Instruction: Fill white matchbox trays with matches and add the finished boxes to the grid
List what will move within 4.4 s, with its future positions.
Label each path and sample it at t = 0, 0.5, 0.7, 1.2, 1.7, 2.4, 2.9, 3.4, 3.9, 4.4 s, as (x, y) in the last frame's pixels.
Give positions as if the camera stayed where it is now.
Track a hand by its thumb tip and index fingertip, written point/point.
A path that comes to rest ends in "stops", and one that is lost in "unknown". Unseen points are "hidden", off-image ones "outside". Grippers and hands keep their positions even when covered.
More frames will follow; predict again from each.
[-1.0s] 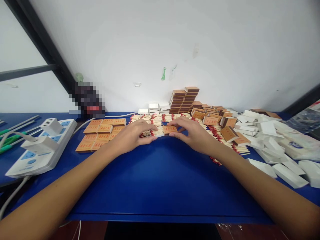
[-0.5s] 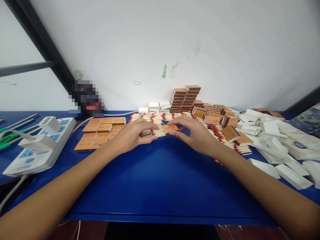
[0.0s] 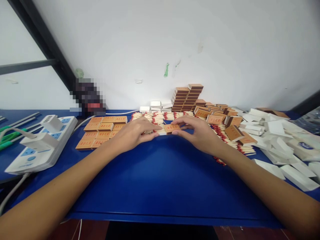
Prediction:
orange matchbox sleeve: (171, 128) (167, 128) (162, 134) (162, 132) (119, 125) (111, 121) hidden hidden hidden hidden
empty white matchbox tray: (145, 109) (145, 109) (145, 109) (145, 109) (145, 109) (145, 109) (145, 109) (155, 116) (142, 119) (151, 133)
left hand: (158, 135)/(163, 129) (161, 138)/(162, 122) (164, 145)/(164, 124) (160, 141)/(161, 127) (116, 127)/(117, 118) (122, 125)/(122, 116) (142, 109)/(141, 109) (151, 119)/(148, 119) (139, 124)/(141, 111) (148, 138)/(152, 121)
right hand: (173, 131)/(171, 126) (171, 132)/(168, 127) (169, 135)/(162, 127) (169, 137)/(161, 124) (177, 126)/(172, 121) (177, 127)/(172, 127) (179, 125)/(175, 128) (180, 125)/(178, 129) (151, 137)/(151, 137) (169, 127)/(168, 130)

